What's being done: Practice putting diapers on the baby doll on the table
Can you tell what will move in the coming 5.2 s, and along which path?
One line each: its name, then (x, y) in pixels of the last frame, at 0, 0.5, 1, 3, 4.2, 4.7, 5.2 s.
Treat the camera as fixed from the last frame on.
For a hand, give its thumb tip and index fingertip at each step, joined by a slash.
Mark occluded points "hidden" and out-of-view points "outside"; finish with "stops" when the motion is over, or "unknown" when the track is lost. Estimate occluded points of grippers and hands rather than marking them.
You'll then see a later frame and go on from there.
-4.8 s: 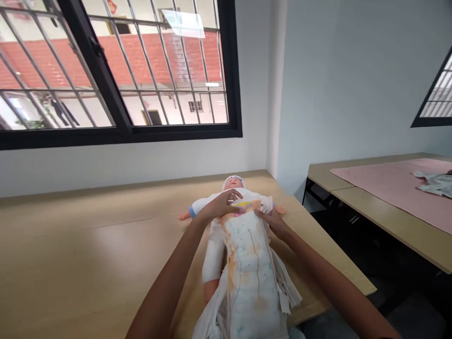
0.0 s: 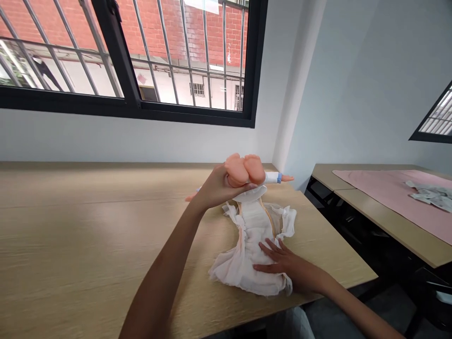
baby doll in white outfit: hidden hidden (247, 189) (247, 190) (252, 207) stops
white disposable diaper: (255, 245) (249, 247) (257, 249) (250, 257) (266, 245) stops
right hand: (286, 278)/(255, 269) (275, 281)/(249, 261) (285, 303)/(262, 261) (281, 208)/(273, 211) (266, 220)/(269, 211) (265, 233)/(263, 232) (269, 230)/(265, 228)

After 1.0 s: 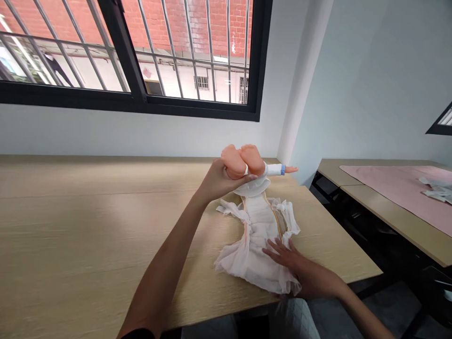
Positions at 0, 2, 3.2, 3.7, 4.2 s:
baby doll in white outfit: (250, 183) (250, 184) (255, 200) stops
white disposable diaper: (259, 240) (252, 248) (268, 237) stops
left hand: (256, 178)/(231, 176) (267, 212)/(273, 218) (259, 277)/(257, 255) (251, 250)/(249, 253) (256, 234)/(254, 229)
right hand: (286, 292)/(264, 252) (284, 202)/(276, 205) (269, 213)/(272, 204) (268, 226)/(266, 225) (272, 223)/(267, 221)

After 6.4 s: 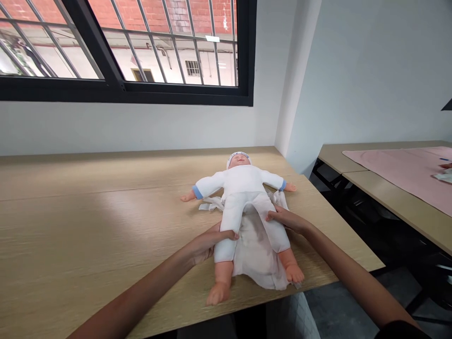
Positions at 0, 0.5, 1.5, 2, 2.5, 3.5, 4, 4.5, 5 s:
white disposable diaper: (254, 243) (254, 243) (263, 229) (267, 222) (263, 190) (252, 192) (256, 190) (256, 187) (248, 191)
right hand: (264, 218)/(257, 210) (263, 218)/(259, 215) (264, 217)/(260, 214) (266, 212)/(261, 212) (266, 214)/(263, 203) unknown

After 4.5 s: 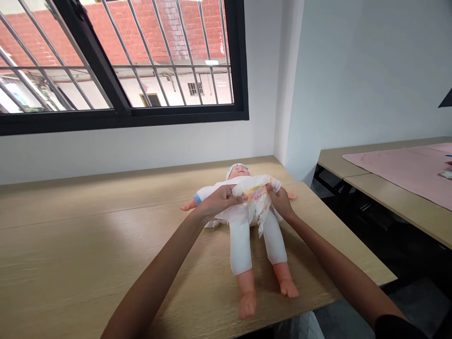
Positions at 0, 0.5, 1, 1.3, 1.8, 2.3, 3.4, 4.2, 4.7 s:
white disposable diaper: (251, 202) (246, 205) (252, 208) (246, 209) (246, 210) (236, 207) (237, 208) (235, 208) (238, 205)
left hand: (251, 199)/(238, 203) (233, 198)/(225, 200) (252, 188)/(248, 182) (268, 199)/(262, 196) (274, 206)/(260, 200) (263, 198)/(258, 197) (262, 197)/(258, 197) (264, 196)/(263, 197) (267, 205)/(267, 203)
right hand: (268, 184)/(263, 188) (261, 193)/(259, 193) (262, 193)/(267, 194) (269, 206)/(271, 197) (270, 198)/(271, 191) (273, 199)/(273, 193) (267, 194)/(272, 197) (273, 194)/(278, 199) (274, 193)/(278, 197)

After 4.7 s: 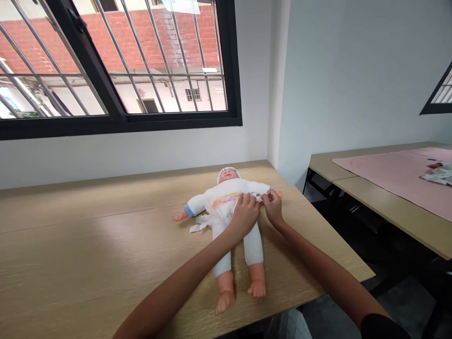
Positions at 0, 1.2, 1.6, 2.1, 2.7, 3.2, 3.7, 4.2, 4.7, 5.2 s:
left hand: (256, 207)/(256, 206) (265, 211)/(259, 211) (266, 208)/(254, 201) (266, 211)/(258, 202) (263, 210)/(258, 200) (259, 211)/(251, 200) (227, 197)/(223, 199) (207, 228)/(207, 223) (205, 226)/(206, 222) (204, 213)/(209, 210)
right hand: (263, 196)/(266, 200) (257, 192)/(261, 196) (258, 190)/(261, 195) (254, 192)/(254, 198) (252, 192)/(247, 195) (265, 191)/(261, 193) (265, 196)/(261, 199) stops

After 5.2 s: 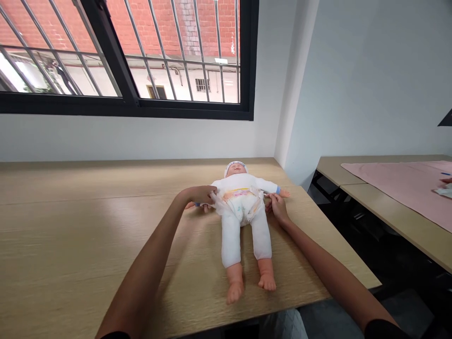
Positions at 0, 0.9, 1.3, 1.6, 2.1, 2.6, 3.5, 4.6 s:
left hand: (211, 205)/(216, 202) (212, 198)/(220, 194) (228, 192)/(229, 187) (235, 192)/(235, 187) (241, 193)/(238, 191) (240, 194)/(239, 190) (235, 194)/(234, 197) (236, 198)/(231, 196)
right hand: (269, 194)/(265, 197) (218, 206)/(220, 203) (231, 192)/(226, 177) (249, 191)/(239, 175) (259, 196)/(251, 181) (268, 188)/(261, 180) (256, 197)/(254, 190) (251, 195)/(252, 193)

